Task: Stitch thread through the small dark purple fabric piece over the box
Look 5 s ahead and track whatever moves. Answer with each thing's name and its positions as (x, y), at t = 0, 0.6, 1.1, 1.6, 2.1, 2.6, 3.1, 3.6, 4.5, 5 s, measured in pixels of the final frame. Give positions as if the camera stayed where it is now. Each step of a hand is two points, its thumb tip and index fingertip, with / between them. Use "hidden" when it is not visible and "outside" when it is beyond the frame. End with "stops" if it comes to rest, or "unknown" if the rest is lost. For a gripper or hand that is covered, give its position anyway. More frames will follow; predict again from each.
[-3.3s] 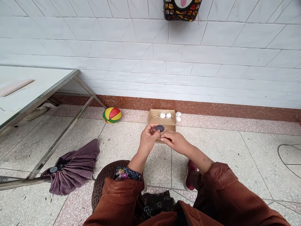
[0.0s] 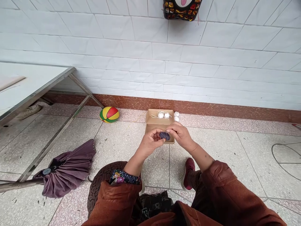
small dark purple yarn bundle: (165, 136) (156, 129) (165, 134) (159, 133) (160, 131) (158, 133) (158, 130) (163, 137) (162, 135) (156, 129)
left hand: (166, 140)/(165, 134) (159, 134)/(155, 127) (165, 140)/(161, 131) (162, 137)/(159, 132) (161, 136)/(156, 129) (161, 139)/(158, 133) (159, 134)/(154, 129) (164, 142)/(162, 136) (162, 140)/(162, 133) (157, 132)/(156, 126)
right hand: (168, 129)/(165, 132) (161, 139)/(161, 142) (164, 129)/(165, 132) (162, 136)/(161, 138) (162, 134)/(162, 138) (163, 135)/(162, 137) (160, 136)/(159, 138) (166, 131)/(165, 133) (166, 129)/(166, 131) (158, 141)/(158, 145)

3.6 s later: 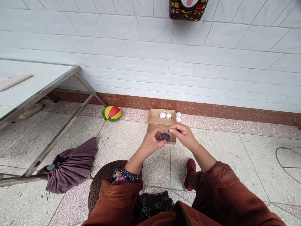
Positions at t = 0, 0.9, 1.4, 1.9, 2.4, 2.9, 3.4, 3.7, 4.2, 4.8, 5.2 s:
small dark purple yarn bundle: (166, 136) (164, 134) (158, 128) (167, 136) (158, 130) (168, 134) (164, 133) (169, 137) (163, 131) (170, 138) (163, 132)
left hand: (166, 141)/(164, 135) (164, 140)/(164, 133) (159, 132)/(158, 126) (167, 139)/(166, 130) (161, 133)/(159, 129) (169, 138)/(167, 128) (168, 137)/(165, 130) (172, 142)/(169, 132) (165, 135)/(163, 128) (171, 145)/(170, 129) (166, 137)/(163, 130)
right hand: (169, 130)/(168, 133) (169, 129)/(169, 131) (160, 141)/(160, 145) (169, 128)/(168, 131) (164, 139)/(163, 141) (169, 129)/(169, 133) (168, 139)/(167, 141) (170, 131)/(170, 134) (167, 136)/(167, 139) (171, 129)/(171, 133) (166, 142)/(165, 145)

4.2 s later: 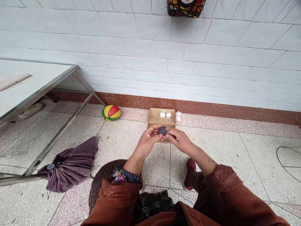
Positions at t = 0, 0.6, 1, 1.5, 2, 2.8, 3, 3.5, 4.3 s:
small dark purple yarn bundle: (162, 131) (169, 138) (162, 131) (167, 135) (160, 131) (163, 131) (169, 140) (160, 129) (165, 133)
left hand: (164, 135)/(162, 128) (170, 144)/(169, 129) (165, 137)/(162, 129) (168, 140)/(166, 130) (163, 136)/(158, 129) (166, 137)/(160, 130) (170, 145)/(167, 138) (163, 134)/(159, 126) (167, 139)/(165, 129)
right hand: (166, 136)/(166, 138) (170, 129)/(170, 132) (165, 142)/(164, 144) (169, 130)/(169, 133) (166, 143)/(164, 145) (166, 142)/(165, 144) (170, 135)/(168, 137) (165, 140)/(164, 142) (169, 131)/(169, 134)

